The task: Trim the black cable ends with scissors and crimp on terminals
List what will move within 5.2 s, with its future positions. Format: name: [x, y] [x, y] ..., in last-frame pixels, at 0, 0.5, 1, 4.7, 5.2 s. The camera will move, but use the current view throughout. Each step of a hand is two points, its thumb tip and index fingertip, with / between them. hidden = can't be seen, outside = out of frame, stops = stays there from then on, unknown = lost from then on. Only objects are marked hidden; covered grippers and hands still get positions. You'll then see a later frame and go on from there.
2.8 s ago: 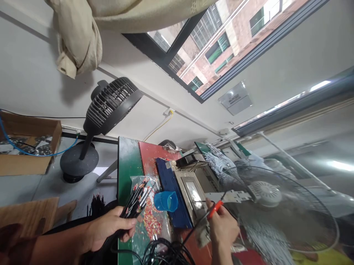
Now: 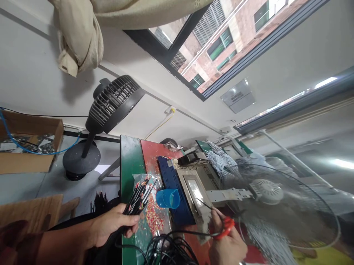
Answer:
red-handled scissors: hidden [185, 221] [182, 237] outside [161, 247]
bundle of black cables with stripped ends: [135, 205] [124, 203] [133, 199] hidden hidden
single black cable: hidden [167, 223] [162, 238] hidden hidden
left hand: [140, 219]/[138, 221] [135, 216]/[131, 216] [148, 212]/[148, 212] unknown

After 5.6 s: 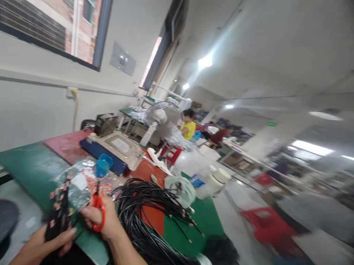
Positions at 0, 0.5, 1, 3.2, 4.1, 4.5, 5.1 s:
red-handled scissors: [98, 205] [102, 215] [104, 208] hidden [96, 220] [94, 220] [96, 217]
bundle of black cables with stripped ends: hidden [53, 227] [54, 219] [67, 201] [68, 212] [65, 212] [64, 211]
right hand: [86, 206]/[88, 213] [86, 221]/[88, 225] [87, 216]/[89, 211] unknown

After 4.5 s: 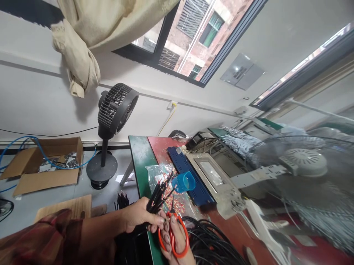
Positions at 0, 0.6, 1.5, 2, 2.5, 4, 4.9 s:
left hand: [165, 222]/[163, 225] [166, 217]/[163, 217] [163, 216]/[162, 217] [164, 219]/[162, 222] [162, 216]/[162, 216] [162, 212]/[159, 213] [162, 214]/[159, 214]
right hand: [172, 214]/[163, 224] [172, 214]/[166, 228] [167, 215]/[164, 227] [168, 214]/[165, 230] [169, 212]/[165, 228] [164, 211]/[157, 228] [165, 213]/[164, 213]

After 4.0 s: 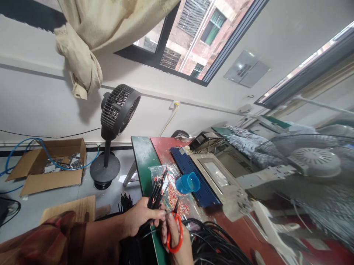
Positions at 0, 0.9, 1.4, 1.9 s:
right hand: [168, 213]/[162, 230] [170, 215]/[168, 214] [170, 215]/[168, 220] [164, 221]/[166, 221]

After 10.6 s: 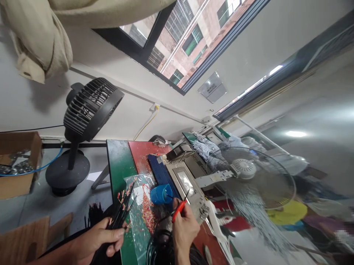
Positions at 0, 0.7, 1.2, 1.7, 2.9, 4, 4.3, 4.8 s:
red-handled scissors: [180, 208] [210, 242] outside [155, 246] [156, 246] [154, 246] [167, 244] [156, 251]
bundle of black cables with stripped ends: [119, 216] [115, 212] [125, 217] [132, 224] [132, 223] [131, 221] [131, 223] [133, 226]
single black cable: [166, 219] [195, 258] hidden hidden hidden hidden hidden hidden
left hand: [123, 228]/[125, 230] [125, 226]/[123, 230] [138, 232]/[133, 227] [140, 249]/[137, 246] [145, 240]/[138, 240] [142, 239]/[138, 240] [143, 242]/[136, 245] [142, 251]/[135, 254]
right hand: [176, 200]/[174, 205] [207, 232]/[201, 230] outside [139, 246]/[140, 234] [148, 237]/[144, 239] [145, 239]/[144, 234] [159, 235]/[158, 227] [144, 244]/[142, 247]

